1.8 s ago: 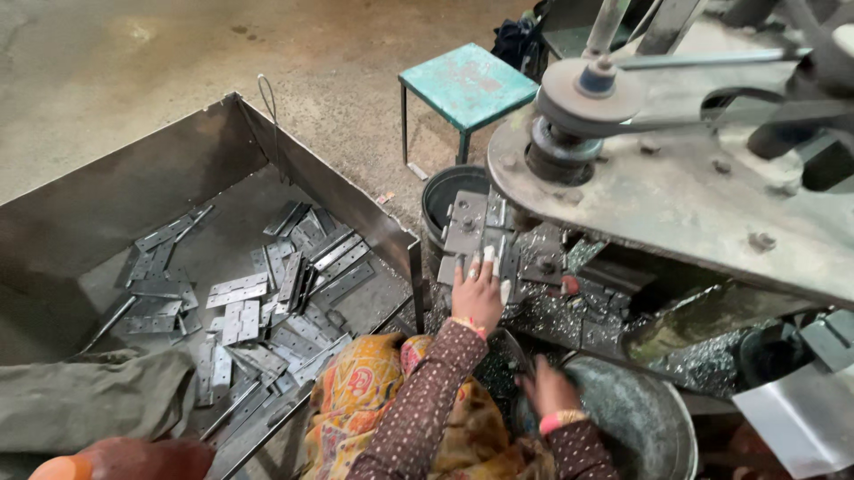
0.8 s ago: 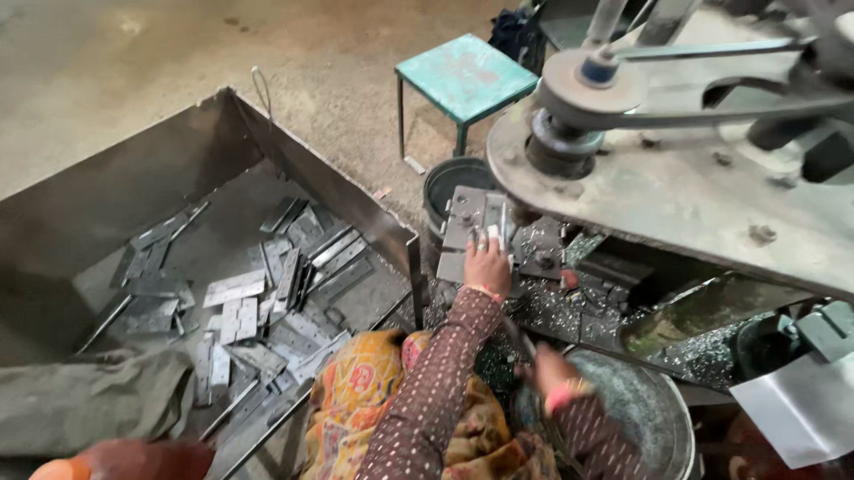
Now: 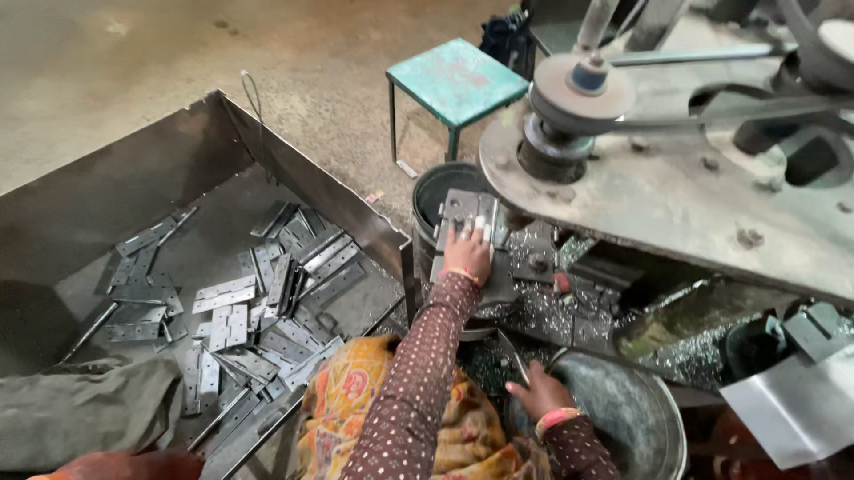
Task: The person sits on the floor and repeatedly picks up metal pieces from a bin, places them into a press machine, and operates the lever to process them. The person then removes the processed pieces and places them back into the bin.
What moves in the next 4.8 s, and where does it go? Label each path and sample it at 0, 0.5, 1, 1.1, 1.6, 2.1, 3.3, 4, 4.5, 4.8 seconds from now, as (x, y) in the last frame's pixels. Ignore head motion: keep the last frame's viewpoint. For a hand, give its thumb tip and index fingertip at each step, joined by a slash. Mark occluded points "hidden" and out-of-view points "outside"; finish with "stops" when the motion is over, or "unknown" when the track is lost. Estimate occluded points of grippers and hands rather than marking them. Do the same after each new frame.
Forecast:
steel hinge: (487, 221) (497, 294) (452, 256) (461, 255) (495, 272) (490, 255) (487, 225) (498, 217) stops
curved metal machine lever: (516, 360) (531, 345) (530, 349) (530, 348) (528, 348) (513, 365) (516, 356) (529, 349) (546, 343) (549, 348)
left hand: (485, 249)/(485, 237) (479, 309)/(489, 288) (485, 276)/(479, 261) (469, 272)/(460, 256) (510, 300)/(485, 281) (497, 281)/(484, 269) (486, 260)/(484, 250) (355, 273)/(347, 266) (276, 292)/(274, 288) (280, 287)/(277, 287)
right hand: (512, 379)/(534, 368) (544, 315)/(567, 309) (545, 316)/(566, 311) (545, 318)/(565, 311) (542, 320)/(561, 312) (506, 389)/(531, 372) (509, 376)/(531, 368) (540, 347)/(560, 336) (558, 342)/(578, 328) (559, 343)/(580, 328)

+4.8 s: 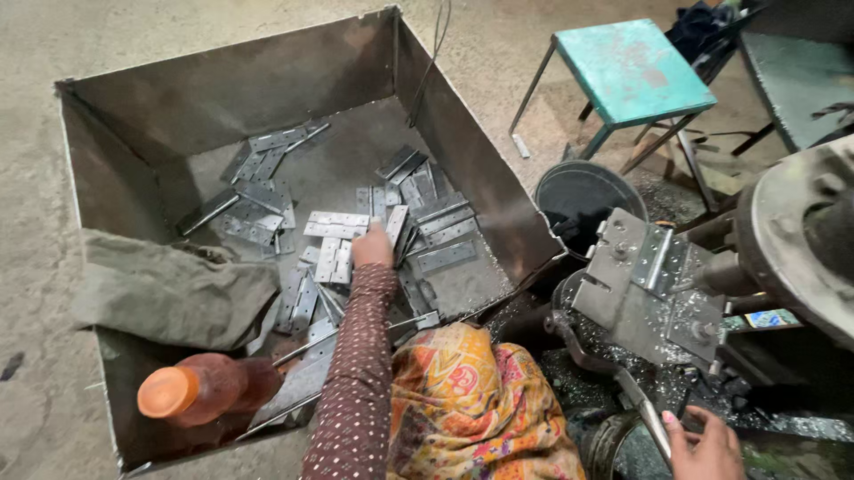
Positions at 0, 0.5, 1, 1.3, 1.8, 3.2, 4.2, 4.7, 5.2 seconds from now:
steel hinge: (659, 259) (659, 259) (659, 259) (659, 259) (659, 259) (622, 266) (653, 251) hidden hidden
steel hinge: (395, 225) (385, 219) (412, 223) (589, 312) (700, 354) (691, 344) (705, 322) (707, 316) (713, 315)
curved metal machine lever: (650, 417) (652, 419) (645, 403) (647, 409) (663, 426) (619, 409) (618, 418) (617, 413) (609, 411)
left hand: (381, 236)/(377, 234) (383, 231)/(378, 231) (407, 229)/(389, 222) (546, 302)/(537, 277) (665, 373)/(636, 347) (615, 327)/(599, 314) (646, 325)/(646, 292) (646, 324)/(635, 311) (646, 323)/(649, 302)
right hand: (668, 419)/(696, 414) (670, 418)/(696, 413) (666, 412)/(689, 404) (658, 412)/(681, 404) (664, 418)/(688, 411) (609, 441)/(620, 433) (609, 441)/(626, 435) (604, 433)/(625, 432) (608, 444)/(613, 436)

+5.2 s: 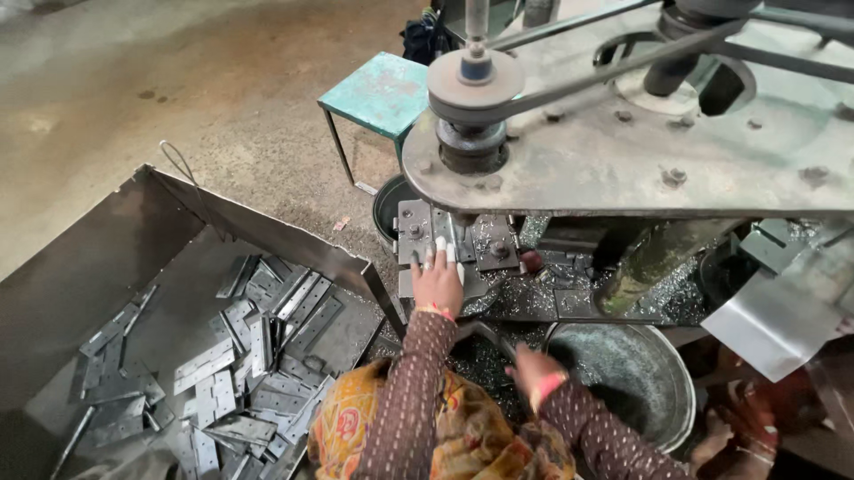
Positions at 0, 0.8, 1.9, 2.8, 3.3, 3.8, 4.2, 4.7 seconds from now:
steel hinge: (451, 240) (444, 226) (438, 264) (458, 257) (453, 261) (452, 258) (449, 257) (447, 242)
left hand: (453, 268)/(450, 252) (449, 244)/(443, 224) (456, 267)/(448, 261) (466, 288)/(458, 277) (463, 288)/(453, 281) (460, 296)/(452, 279) (457, 287)/(448, 274) (455, 266)/(445, 256)
right hand: (517, 371)/(520, 362) (512, 377)/(525, 363) (515, 311)/(531, 300) (511, 321)/(526, 311) (499, 369)/(517, 343) (502, 359)/(518, 340) (508, 377)/(522, 365) (502, 367)/(518, 353)

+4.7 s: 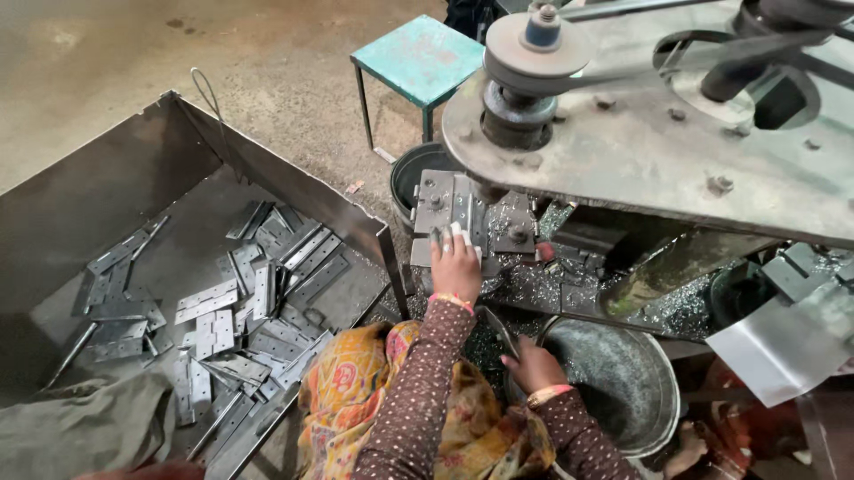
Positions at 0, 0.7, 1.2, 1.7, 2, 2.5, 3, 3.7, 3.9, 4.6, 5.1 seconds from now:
steel hinge: (470, 224) (471, 226) (473, 218) (473, 203) (470, 213) (470, 212) (465, 204) (464, 204) (464, 204) (464, 204) (470, 196)
steel hinge: (264, 292) (264, 292) (264, 292) (264, 292) (264, 292) (264, 292) (264, 292) (264, 292) (264, 292) (344, 262) (472, 245)
curved metal machine lever: (507, 339) (512, 333) (511, 334) (508, 331) (508, 327) (512, 338) (509, 331) (527, 324) (522, 325) (502, 317) (508, 322)
left hand: (473, 250)/(465, 239) (472, 258)/(466, 247) (477, 256)/(471, 247) (479, 237)/(474, 232) (476, 254)/(470, 243) (475, 264)/(469, 246) (465, 237)/(462, 235) (411, 264)/(406, 247) (310, 290)/(288, 281) (344, 275)/(340, 265) (479, 279)/(467, 264)
right hand: (502, 357)/(520, 346) (506, 353)/(524, 343) (508, 356)/(526, 340) (505, 357)/(526, 347) (504, 350)/(523, 336) (503, 353)/(525, 342) (503, 354)/(522, 343) (529, 332)/(551, 327) (527, 308)/(548, 302) (509, 307)/(524, 295) (509, 312)/(521, 302)

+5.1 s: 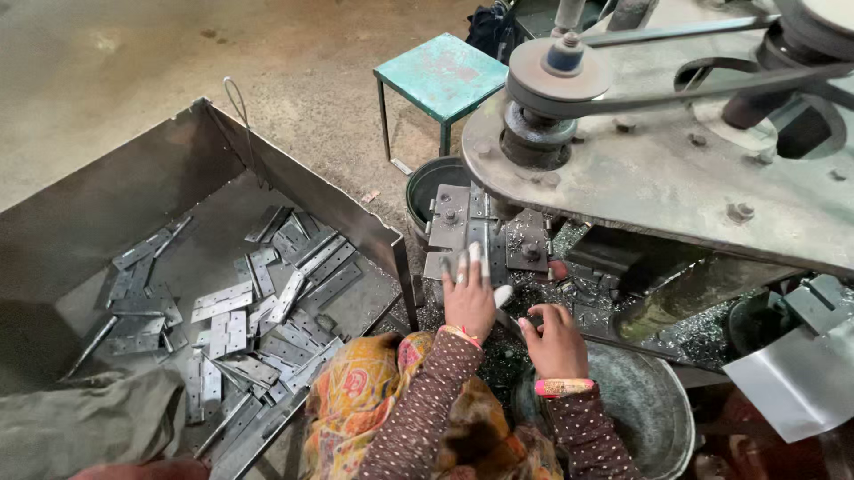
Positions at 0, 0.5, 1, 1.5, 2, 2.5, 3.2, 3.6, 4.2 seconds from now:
steel hinge: (486, 251) (487, 246) (482, 226) (483, 216) (484, 211) (490, 240) (455, 250) (471, 253) (490, 245)
curved metal machine lever: (519, 329) (516, 358) (517, 341) (517, 342) (519, 345) (526, 341) (536, 346) (534, 343) (518, 357)
left hand: (492, 285)/(479, 269) (482, 286)/(474, 277) (483, 263)/(475, 252) (486, 251)/(482, 247) (481, 238)/(478, 240) (495, 279)/(490, 262) (495, 270)/(491, 259) (486, 283)/(466, 254) (494, 275)/(484, 262)
right hand: (520, 319)/(533, 310) (514, 375)/(536, 362) (511, 361)/(528, 356) (512, 365)/(530, 359) (511, 364)/(533, 359) (531, 329)/(551, 317) (542, 324)/(566, 313) (540, 326)/(562, 313) (508, 380)/(531, 358)

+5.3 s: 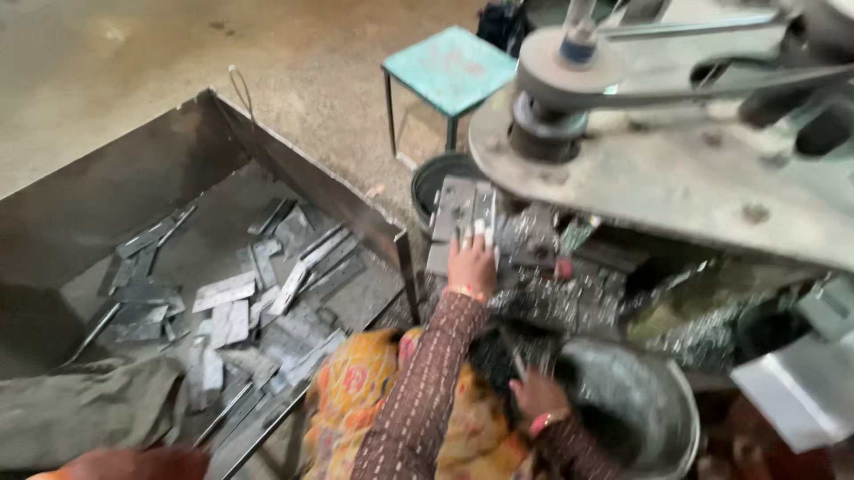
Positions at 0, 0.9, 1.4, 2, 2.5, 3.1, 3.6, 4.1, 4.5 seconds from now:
steel hinge: (490, 216) (496, 211) (496, 211) (496, 211) (496, 211) (495, 204) (498, 197) (490, 192) hidden
steel hinge: (327, 247) (327, 247) (342, 247) (457, 259) (491, 270) (496, 256) (498, 247) (490, 235) (491, 234)
curved metal machine lever: (518, 363) (546, 338) (546, 338) (531, 332) (532, 333) (532, 332) (526, 361) (524, 349) (525, 352)
left hand: (494, 254)/(487, 237) (357, 249)/(345, 234) (336, 267)/(336, 259) (457, 291)/(449, 270) (494, 306)/(480, 273) (495, 277)/(490, 259) (502, 278)/(489, 256) (491, 264)/(485, 243) (490, 263)/(484, 253)
right hand: (511, 375)/(529, 372) (561, 321)/(574, 317) (571, 318)/(585, 311) (541, 317)/(555, 307) (537, 318)/(551, 309) (537, 318)/(552, 307) (521, 379)/(539, 356) (520, 375)/(536, 359) (522, 368)/(541, 361)

